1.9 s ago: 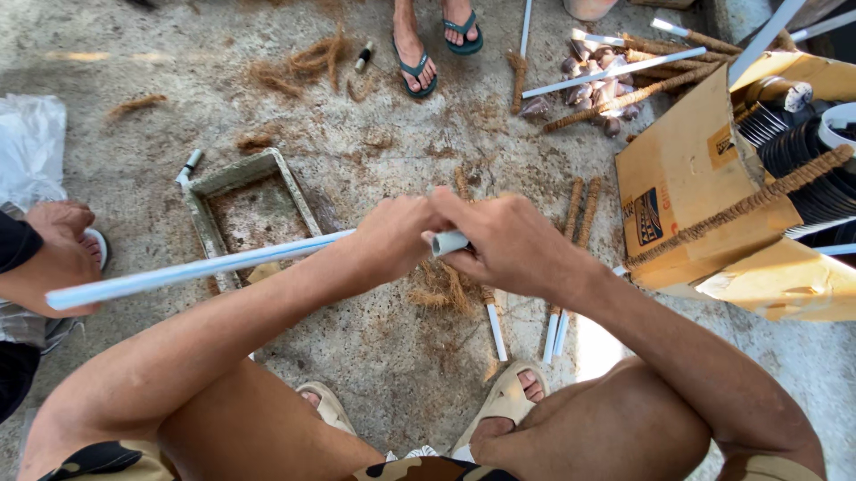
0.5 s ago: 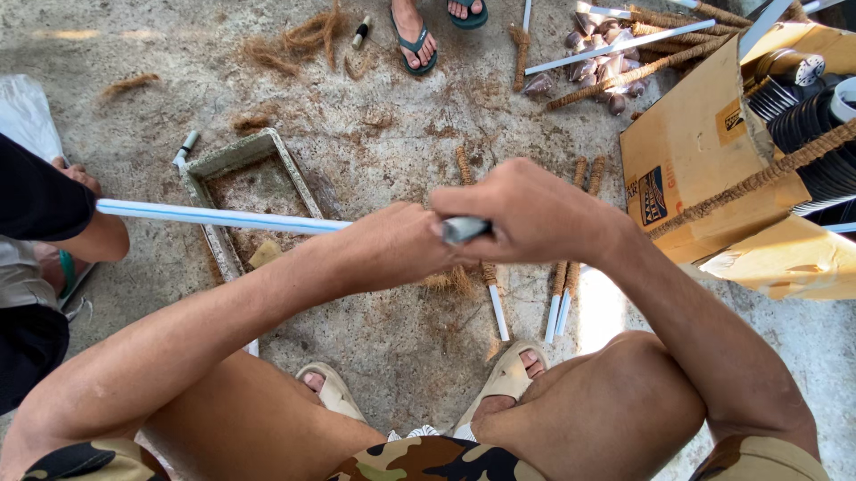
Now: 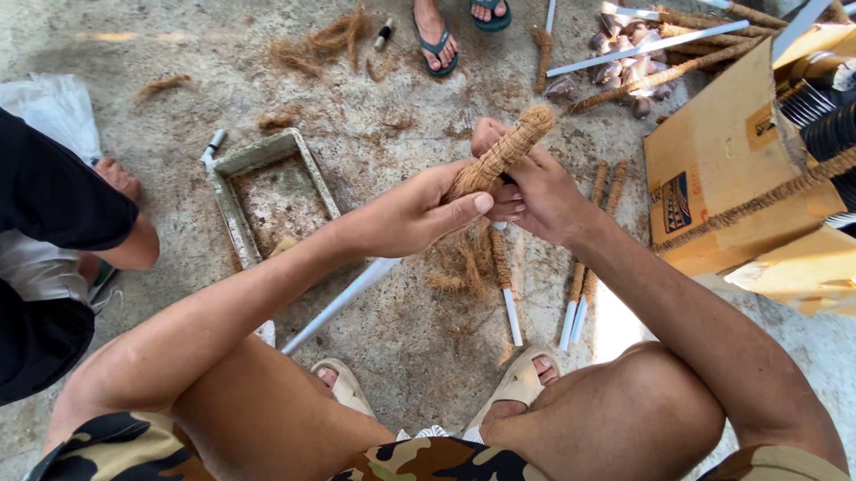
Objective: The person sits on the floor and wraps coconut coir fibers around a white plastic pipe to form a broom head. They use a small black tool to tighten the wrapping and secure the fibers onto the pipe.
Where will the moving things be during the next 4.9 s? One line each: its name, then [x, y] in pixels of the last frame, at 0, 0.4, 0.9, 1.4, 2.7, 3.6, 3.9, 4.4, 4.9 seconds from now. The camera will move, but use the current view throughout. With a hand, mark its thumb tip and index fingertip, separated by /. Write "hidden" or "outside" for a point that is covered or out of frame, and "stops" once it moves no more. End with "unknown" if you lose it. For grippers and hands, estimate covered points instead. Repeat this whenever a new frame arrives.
long white pipe wrapped with coir: [425, 230] [429, 221] [452, 230] [467, 238] [482, 281] [447, 220] [447, 192] [439, 188] [437, 184]
short grey tube spool with black thread: [506, 184] [519, 173] [524, 175] [540, 180] [596, 214] [565, 171] [552, 153] [542, 151] [538, 152]
left hand: [484, 209]/[485, 212] [469, 161]/[478, 207] [464, 168]/[466, 210] [461, 214]/[457, 217] [499, 204]/[556, 274] [515, 201]/[499, 198] [505, 169]/[487, 129] [498, 158]/[479, 151] [501, 155]/[482, 152]
right hand: [498, 132]/[490, 160] [532, 128]/[477, 141] [520, 153]/[487, 175] [523, 168]/[497, 185] [599, 216]/[536, 215] [544, 149]/[505, 156] [539, 112]/[503, 133] [530, 106]/[517, 145] [530, 103]/[520, 143]

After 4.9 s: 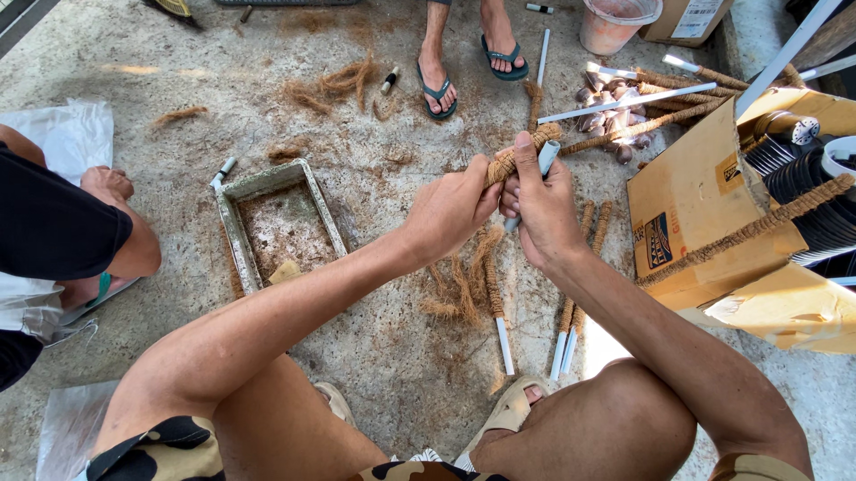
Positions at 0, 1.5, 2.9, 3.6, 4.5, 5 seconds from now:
long white pipe wrapped with coir: [444, 207] [408, 212] [422, 226] [367, 275] [416, 220] [398, 286]
short grey tube spool with black thread: [534, 182] [530, 183] [503, 225] [493, 291] [504, 237] [513, 276]
left hand: [501, 184]/[484, 181] [502, 173]/[476, 170] [482, 197]/[468, 207] [493, 288]/[499, 289] [472, 212]/[459, 223] [496, 304]/[484, 308]
right hand: [527, 141]/[518, 174] [517, 152]/[516, 181] [479, 208]/[471, 232] [465, 298]/[478, 281] [478, 229]/[492, 251] [500, 299]/[515, 282]

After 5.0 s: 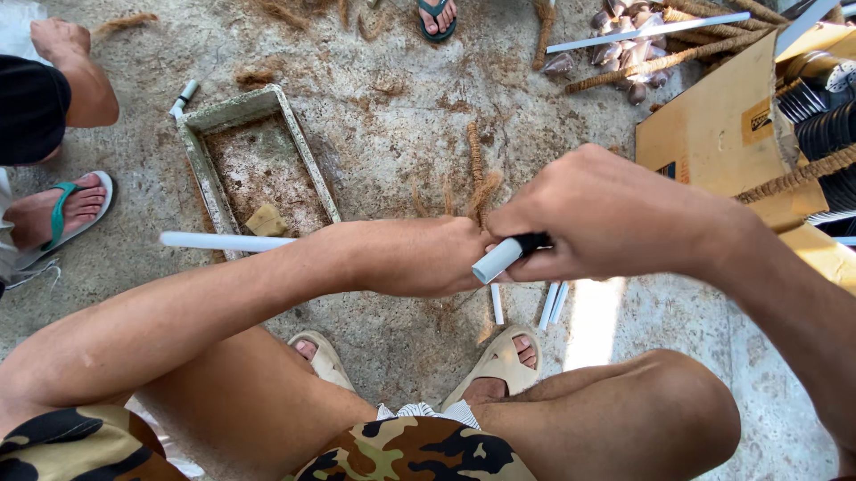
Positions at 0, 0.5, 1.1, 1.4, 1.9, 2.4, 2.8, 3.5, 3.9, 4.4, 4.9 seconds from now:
long white pipe wrapped with coir: [388, 251] [426, 245] [429, 208] [411, 163] [388, 225] [433, 188] [444, 162] [455, 211] [464, 177] [469, 169] [463, 154]
short grey tube spool with black thread: [524, 246] [523, 180] [523, 148] [518, 159] [540, 201] [530, 163] [549, 153] [552, 180] [568, 157] [561, 159] [581, 130]
left hand: [501, 275]/[486, 277] [506, 248]/[480, 257] [499, 183]/[478, 193] [477, 118]/[465, 139] [504, 260]/[485, 246] [492, 163]/[475, 176] [505, 156]/[498, 124] [474, 163]/[488, 234] [492, 140]/[478, 184] [490, 135]/[499, 163] [516, 110]/[502, 145]
right hand: [508, 272]/[526, 253] [486, 186]/[511, 208] [511, 133]/[504, 152] [509, 135]/[506, 160] [504, 231]/[522, 222] [519, 144]/[512, 188] [518, 133]/[508, 180] [508, 190]/[509, 202] [530, 154]/[542, 191] [522, 145]/[557, 182] [550, 100]/[536, 150]

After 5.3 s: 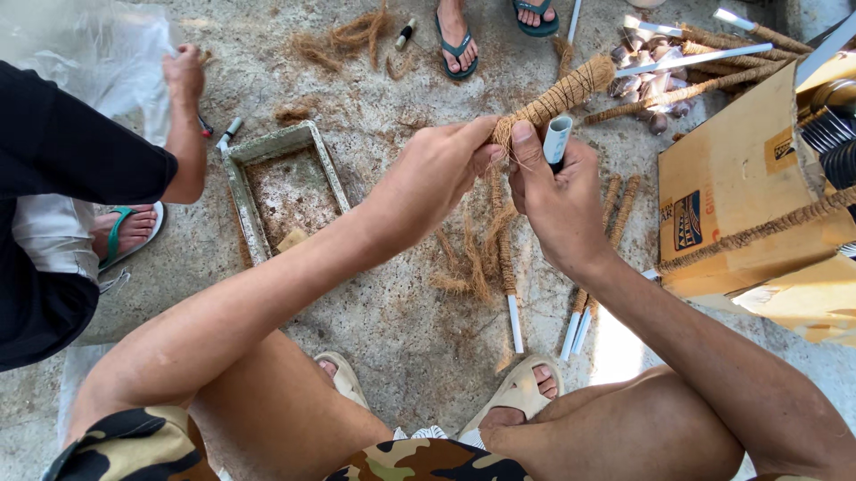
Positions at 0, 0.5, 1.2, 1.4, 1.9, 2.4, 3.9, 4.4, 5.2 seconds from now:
long white pipe wrapped with coir: [455, 167] [446, 176] [451, 188] [452, 233] [500, 316] [489, 211] [370, 185] [389, 245] [355, 192]
short grey tube spool with black thread: [550, 160] [539, 161] [545, 178] [562, 225] [637, 338] [595, 208] [539, 178] [546, 227] [493, 201]
left hand: [499, 151]/[492, 122] [466, 172]/[496, 121] [439, 135]/[471, 170] [457, 222]/[481, 278] [487, 303]/[508, 333] [524, 205]/[525, 215] [491, 175]/[476, 158] [514, 292]/[493, 275] [471, 174]/[450, 174]
right hand: [524, 132]/[519, 180] [516, 127]/[508, 164] [516, 167]/[513, 207] [511, 222]/[535, 251] [554, 349]/[556, 325] [549, 202]/[567, 227] [529, 185]/[534, 192] [511, 243]/[542, 240] [483, 206]/[489, 197]

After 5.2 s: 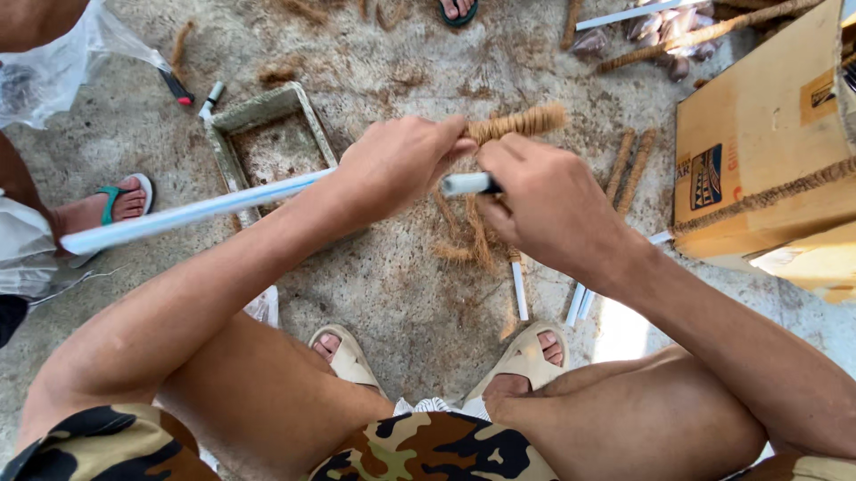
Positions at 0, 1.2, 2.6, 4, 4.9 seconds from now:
long white pipe wrapped with coir: [341, 176] [327, 186] [416, 156] [329, 189] [402, 228]
short grey tube spool with black thread: [492, 183] [497, 201] [535, 142] [487, 239] [577, 270]
left hand: [468, 152]/[445, 151] [473, 190]/[448, 181] [450, 125]/[451, 153] [461, 221]/[438, 205] [489, 227]/[461, 244]
right hand: [481, 189]/[488, 179] [482, 210]/[494, 187] [495, 127]/[503, 162] [464, 260]/[467, 245] [529, 314]/[510, 277]

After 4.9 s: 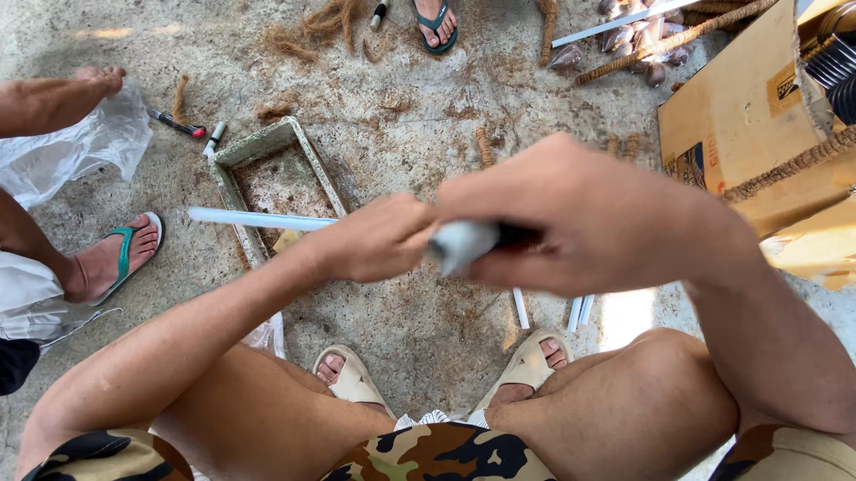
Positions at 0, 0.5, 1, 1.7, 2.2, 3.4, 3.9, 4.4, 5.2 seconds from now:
long white pipe wrapped with coir: [374, 230] [389, 210] [378, 201] [380, 211] [378, 211] [338, 160] [339, 185] [347, 223] [391, 225]
short grey tube spool with black thread: [498, 238] [467, 150] [458, 133] [456, 135] [457, 137] [476, 163] [427, 252] [432, 228] [464, 161]
left hand: [453, 222]/[434, 243] [411, 185]/[390, 238] [424, 174]/[397, 216] [427, 203]/[393, 231] [418, 199]/[382, 230] [344, 103]/[343, 161] [390, 129]/[360, 184] [437, 227]/[418, 232] [423, 212]/[392, 246]
right hand: [459, 281]/[439, 248] [444, 155]/[455, 174] [442, 127]/[438, 123] [440, 127]/[429, 140] [459, 109]/[443, 155] [455, 147]/[461, 170] [417, 267]/[418, 248] [418, 247]/[406, 225] [447, 162]/[446, 171]

